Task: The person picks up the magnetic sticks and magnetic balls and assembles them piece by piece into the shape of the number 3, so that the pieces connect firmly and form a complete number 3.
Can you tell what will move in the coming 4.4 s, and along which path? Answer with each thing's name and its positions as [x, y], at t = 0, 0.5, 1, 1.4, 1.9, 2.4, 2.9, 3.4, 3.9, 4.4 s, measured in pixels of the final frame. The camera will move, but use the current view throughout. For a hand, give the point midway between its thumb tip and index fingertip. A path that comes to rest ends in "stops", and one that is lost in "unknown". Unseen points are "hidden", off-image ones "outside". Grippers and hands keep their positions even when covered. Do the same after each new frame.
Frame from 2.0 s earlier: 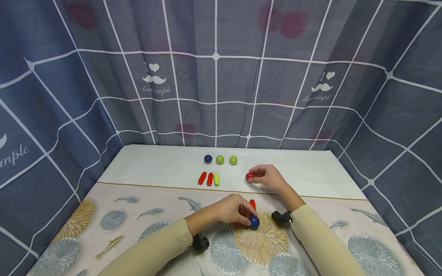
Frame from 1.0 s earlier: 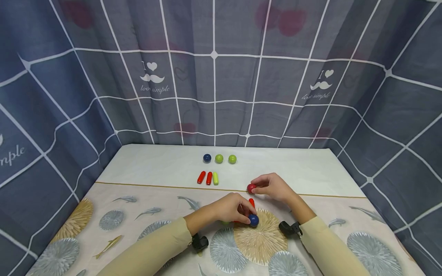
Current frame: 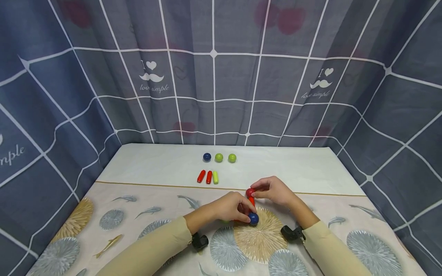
red magnetic stick: [201, 176] [201, 176] [201, 176] [201, 176] [201, 176] [201, 175] [201, 175] [201, 173] [205, 171] [216, 172]
left hand: [252, 221] [251, 220] [237, 199] [215, 177] [202, 171] [203, 175] [202, 176] [200, 172] [205, 170] [215, 170]
right hand: [250, 194] [252, 194] [253, 196] [253, 201] [251, 204] stops

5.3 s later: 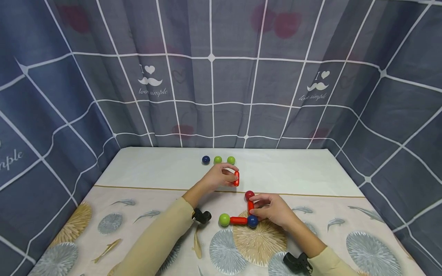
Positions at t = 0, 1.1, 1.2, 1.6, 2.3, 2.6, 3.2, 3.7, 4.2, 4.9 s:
red magnetic stick: [237, 179] [248, 182] stops
left hand: [236, 176] [248, 180] [248, 180] [249, 182] [248, 183] [246, 181] [225, 164] [207, 158] [202, 157] [204, 160]
right hand: [248, 208] [248, 208] [248, 208] [248, 209] [248, 209] [249, 208] [251, 198] [248, 195] stops

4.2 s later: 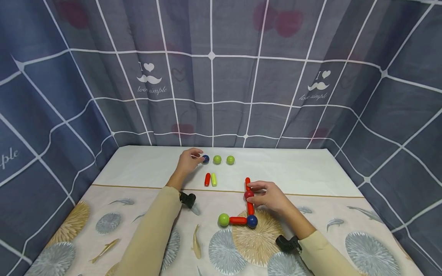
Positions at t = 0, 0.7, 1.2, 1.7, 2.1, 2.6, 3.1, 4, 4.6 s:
blue magnetic ball: [205, 159] [205, 159] [205, 159] [206, 161] [208, 162] [216, 164] [229, 168] [241, 174] [244, 175]
left hand: [201, 156] [203, 159] [203, 160] [204, 161] [206, 163] [215, 164] [228, 169] [240, 175] [242, 176]

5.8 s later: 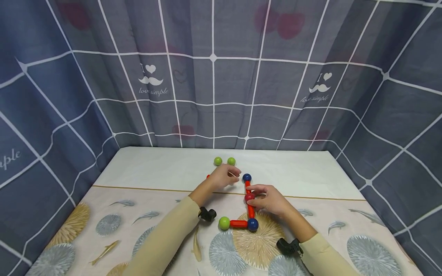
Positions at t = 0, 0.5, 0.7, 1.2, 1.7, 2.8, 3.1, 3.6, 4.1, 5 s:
red magnetic stick: [208, 176] [208, 176] [208, 176] [208, 176] [209, 180] [208, 177] [206, 177] [210, 174] [221, 173] [234, 174]
left hand: [238, 178] [221, 173] [215, 174] [207, 178] [207, 180] [205, 181] [202, 180] [207, 177] [218, 176] [231, 176]

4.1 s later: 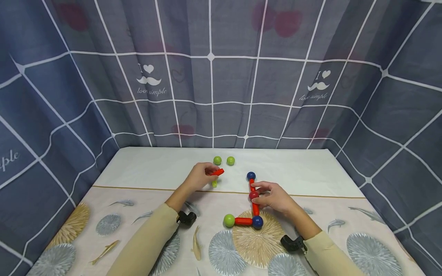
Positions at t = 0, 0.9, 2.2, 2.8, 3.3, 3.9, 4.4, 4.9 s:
red magnetic stick: [218, 172] [230, 173] [233, 174] [233, 174] [236, 175] [239, 174] stops
left hand: [217, 175] [230, 175] [233, 176] [233, 176] [235, 176] [239, 175] stops

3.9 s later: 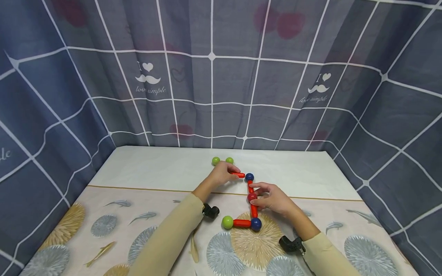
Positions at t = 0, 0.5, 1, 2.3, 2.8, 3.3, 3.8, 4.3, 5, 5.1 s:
green magnetic ball: [215, 161] [215, 161] [215, 161] [215, 161] [215, 161] [217, 161] [216, 162] [219, 165] [225, 170] [225, 171]
left hand: [238, 177] [239, 178] [238, 178] [218, 161] [214, 159] [216, 161] [215, 162] [218, 166] [224, 172] [224, 172]

